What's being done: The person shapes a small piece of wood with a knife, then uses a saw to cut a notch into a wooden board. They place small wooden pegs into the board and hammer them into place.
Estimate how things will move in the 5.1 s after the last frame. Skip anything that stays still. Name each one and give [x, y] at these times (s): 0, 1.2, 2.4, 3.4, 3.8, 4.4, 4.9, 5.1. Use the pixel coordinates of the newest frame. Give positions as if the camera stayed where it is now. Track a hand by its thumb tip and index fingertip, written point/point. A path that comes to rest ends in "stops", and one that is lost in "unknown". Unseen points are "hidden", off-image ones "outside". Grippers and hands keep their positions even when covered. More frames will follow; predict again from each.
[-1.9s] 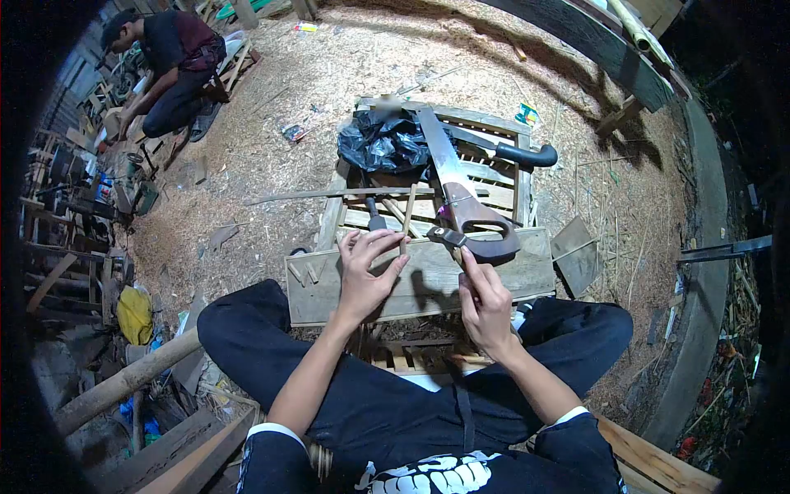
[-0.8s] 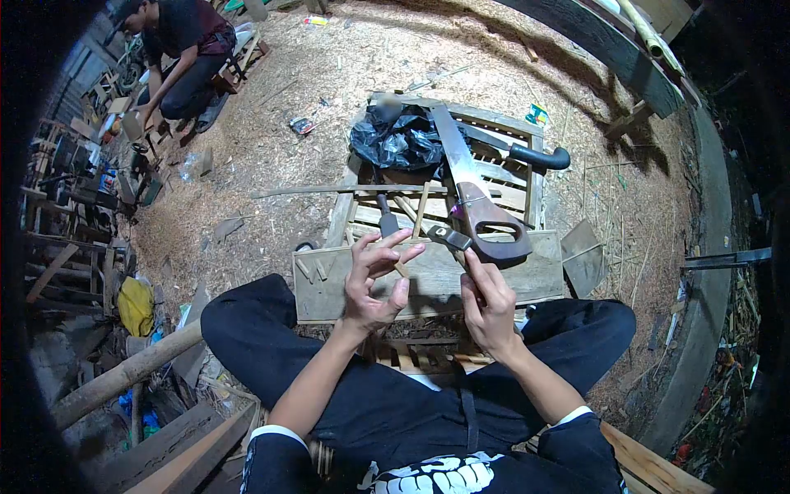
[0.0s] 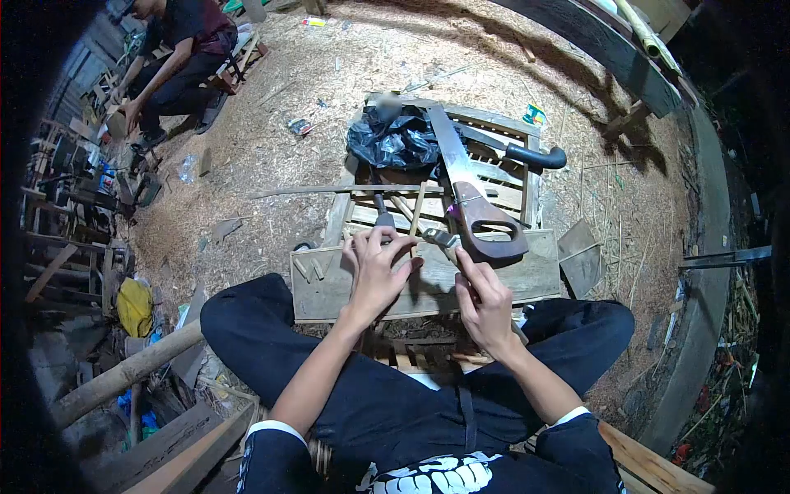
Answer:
small hammer with wooden handle: [454, 256] [442, 259] [441, 258] [457, 249] [454, 253] [456, 268] [446, 286] [451, 279]
small wooden peg: [412, 251] [411, 251] [411, 252] [411, 263] [411, 259] [421, 264] stops
left hand: [417, 261]/[413, 240] [413, 261]/[409, 241] [413, 258]/[409, 240] [411, 271]/[401, 255] [406, 266]/[406, 250] [415, 269]/[409, 263] stops
right hand: [461, 278]/[459, 241] [450, 279]/[449, 248] [453, 284]/[446, 249] [464, 278]/[464, 241] [463, 277]/[463, 245] [465, 291]/[465, 259] [457, 309]/[455, 275] [461, 304]/[459, 270]

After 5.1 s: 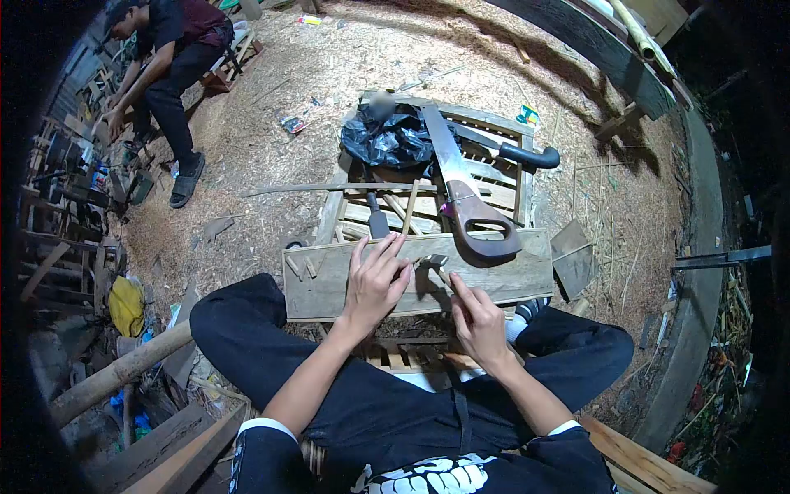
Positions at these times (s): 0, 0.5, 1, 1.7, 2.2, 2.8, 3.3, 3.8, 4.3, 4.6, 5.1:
small hammer with wooden handle: [444, 278] [459, 265] [460, 265] [449, 267] [447, 269] [453, 263] [454, 263] [463, 256] [476, 254] [473, 255] [469, 259]
right hand: [454, 303]/[453, 268] [465, 291]/[467, 258] [467, 288]/[468, 259] [459, 288]/[459, 260] [458, 288]/[460, 261] [459, 288]/[462, 262] [459, 285]/[462, 260] [469, 275]/[473, 252] [481, 269]/[485, 250] [478, 271]/[482, 252] [474, 275]/[477, 255]

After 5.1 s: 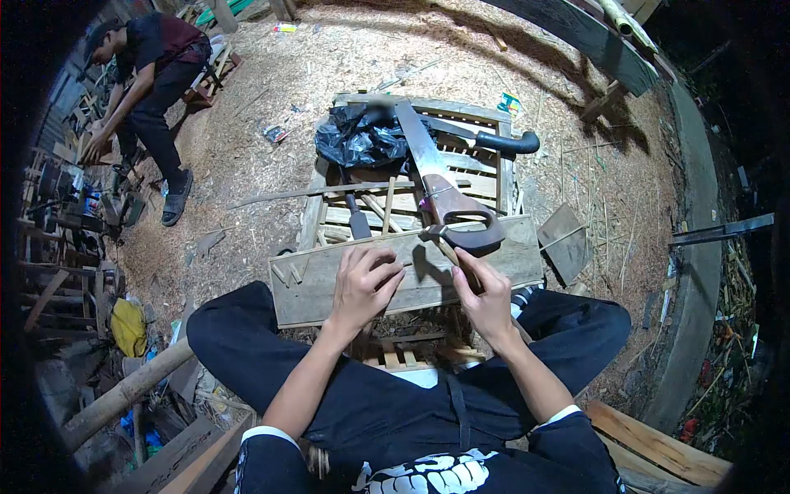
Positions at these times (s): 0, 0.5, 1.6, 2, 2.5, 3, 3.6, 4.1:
small hammer with wooden handle: [449, 252] [443, 254] [432, 262] [424, 270] [421, 271] [421, 271] [437, 269] [443, 268]
right hand: [456, 268]/[457, 247] [451, 269]/[453, 249] [440, 288]/[436, 254] [437, 300]/[431, 262] [435, 297]/[429, 261] [436, 298]/[428, 263] [441, 292]/[439, 259] [446, 290]/[452, 259]

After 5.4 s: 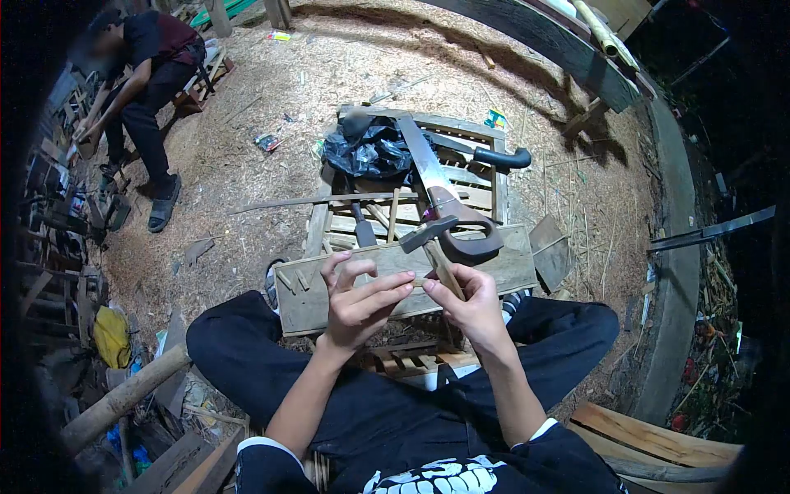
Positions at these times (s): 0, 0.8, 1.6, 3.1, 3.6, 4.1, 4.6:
small hammer with wooden handle: [442, 263] [448, 263] [421, 254] [386, 269] [380, 268] stops
small wooden peg: [418, 283] [420, 283] [381, 269] [316, 278] [314, 277] [324, 272] [324, 272]
left hand: [404, 293]/[409, 284] [409, 287]/[413, 274] [375, 277]/[374, 270] [327, 287]/[322, 262] [327, 284]/[323, 262] [327, 285]/[316, 256] [327, 284]/[323, 263]
right hand: [424, 279]/[426, 277] [426, 277]/[430, 278] [402, 269]/[403, 266] [379, 284]/[380, 279] [370, 281]/[372, 279] stops

